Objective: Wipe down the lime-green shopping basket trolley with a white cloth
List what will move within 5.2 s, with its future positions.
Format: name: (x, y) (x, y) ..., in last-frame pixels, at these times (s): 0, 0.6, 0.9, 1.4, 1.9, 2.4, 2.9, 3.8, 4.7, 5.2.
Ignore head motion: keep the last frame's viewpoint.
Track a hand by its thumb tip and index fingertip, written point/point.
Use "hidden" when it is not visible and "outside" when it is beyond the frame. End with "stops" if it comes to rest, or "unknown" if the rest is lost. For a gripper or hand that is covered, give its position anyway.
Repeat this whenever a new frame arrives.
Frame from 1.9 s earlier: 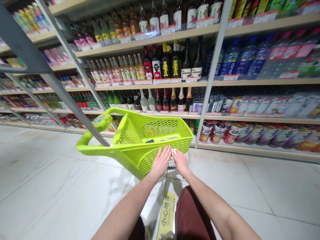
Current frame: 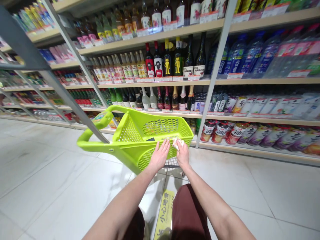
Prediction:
white cloth: (178, 143) (162, 145) (155, 155) (140, 155) (115, 164) (104, 159) (121, 144) (130, 142) (158, 143) (161, 144)
left hand: (166, 155)/(171, 145) (147, 160)/(153, 149) (136, 168)/(142, 156) (121, 170)/(127, 157) (100, 180)/(105, 164) (91, 175)/(90, 157) (101, 171)/(101, 153) (118, 156)/(121, 142) (121, 156)/(124, 143) (127, 160)/(131, 145)
right hand: (180, 151)/(177, 141) (165, 153)/(160, 145) (160, 161)/(154, 153) (144, 159)/(137, 153) (118, 166)/(112, 162) (109, 163)/(101, 159) (129, 149)/(121, 142) (134, 150)/(130, 142) (158, 147)/(155, 142) (163, 147)/(159, 143)

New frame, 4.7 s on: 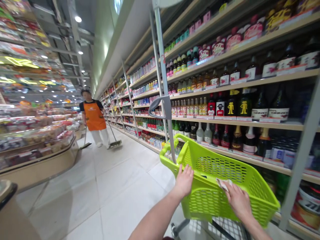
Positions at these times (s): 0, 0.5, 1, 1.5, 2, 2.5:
white cloth: (225, 185) (229, 187) (227, 190) (243, 192) (261, 198) (253, 204)
lime-green shopping basket trolley: (216, 180) (216, 181) (216, 180) (211, 176) stops
left hand: (192, 182)/(194, 170) (197, 188)/(200, 175) (195, 187)/(197, 174) (204, 190)/(207, 177) (208, 193)/(214, 183) (207, 190)/(207, 175)
right hand: (225, 188)/(220, 181) (232, 193)/(226, 185) (231, 195)/(226, 187) (233, 192)/(231, 187) (260, 202)/(254, 194) (237, 197)/(236, 190)

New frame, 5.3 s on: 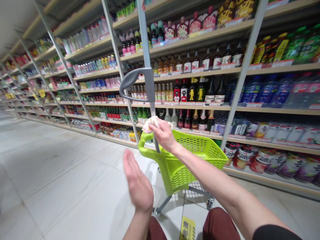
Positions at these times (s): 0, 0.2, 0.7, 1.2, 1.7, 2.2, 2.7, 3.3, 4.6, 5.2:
white cloth: (153, 124) (154, 138) (152, 117) (152, 107) (152, 115) (154, 133) (155, 133) (154, 141) (162, 173) (166, 181)
left hand: (136, 164)/(133, 155) (140, 162)/(140, 159) (155, 150)/(150, 141) (156, 157)/(153, 147) (153, 159)/(149, 146) unknown
right hand: (155, 133)/(150, 129) (150, 147)/(148, 145) (152, 129)/(146, 127) (151, 119)/(144, 117) (152, 127)/(146, 126) (154, 142)/(147, 141) (154, 144)/(148, 144) (153, 151)/(148, 148) (167, 174)/(163, 165) (172, 183)/(166, 176)

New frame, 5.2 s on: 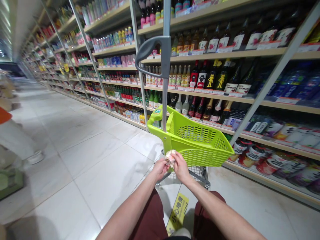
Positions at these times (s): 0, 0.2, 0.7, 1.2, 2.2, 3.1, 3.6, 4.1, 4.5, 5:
white cloth: (170, 159) (169, 163) (169, 160) (166, 136) (183, 141) (194, 153) (206, 157) (215, 157) (229, 152) (228, 151)
left hand: (170, 161)/(169, 160) (167, 157)/(169, 160) (168, 157)/(169, 159) (162, 153)/(161, 153) (173, 162)/(177, 152) (185, 166)/(189, 155) (194, 164)/(199, 155) (205, 164)/(211, 157) unknown
right hand: (175, 161)/(171, 154) (169, 172)/(168, 159) (172, 167)/(168, 159) (166, 147)/(161, 145) (183, 151)/(179, 146) (196, 161)/(190, 156) (205, 165)/(198, 159) (214, 165)/(209, 156) (228, 161)/(225, 151) (227, 161)/(224, 151)

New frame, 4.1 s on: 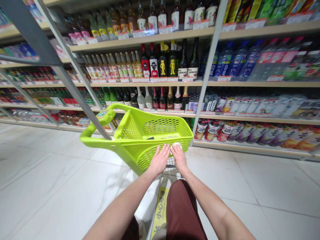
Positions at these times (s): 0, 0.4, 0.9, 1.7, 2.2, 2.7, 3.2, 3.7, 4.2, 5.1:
white cloth: (177, 147) (187, 139) (185, 138) (169, 149) (158, 157) (152, 162) (156, 150) (145, 154) (133, 149) (96, 152)
right hand: (176, 155)/(170, 149) (187, 147)/(183, 139) (186, 148)/(182, 139) (169, 156)/(162, 148) (164, 155)/(161, 145) (152, 169)/(149, 157) (157, 159)/(151, 156) (147, 162)/(140, 160) (135, 159)/(127, 156) (101, 166)/(91, 164)

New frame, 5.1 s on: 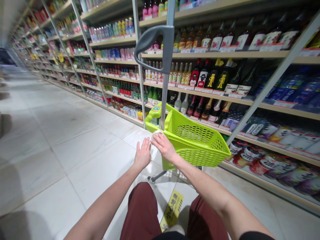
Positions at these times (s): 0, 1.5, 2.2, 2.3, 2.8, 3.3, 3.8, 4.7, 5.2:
white cloth: (157, 135) (194, 142) (201, 149) (202, 151) (220, 154) (201, 147) (174, 136) (164, 126) (161, 134)
lime-green shopping basket trolley: (189, 138) (186, 139) (183, 139) (183, 139) (182, 139) (189, 140) (190, 143) (188, 152) (189, 158)
left hand: (149, 154)/(151, 142) (168, 143)/(173, 134) (168, 142)/(170, 136) (168, 143)/(171, 137) (171, 146)/(175, 139) (166, 139)/(166, 131) (158, 136)/(156, 132) (156, 148)/(154, 136) (152, 149)/(151, 145)
right hand: (158, 147)/(152, 143) (196, 148)/(191, 142) (202, 157)/(197, 150) (203, 160)/(197, 152) (220, 162)/(215, 153) (203, 152)/(198, 145) (175, 145)/(171, 136) (166, 142)/(158, 140) (161, 147)/(154, 143)

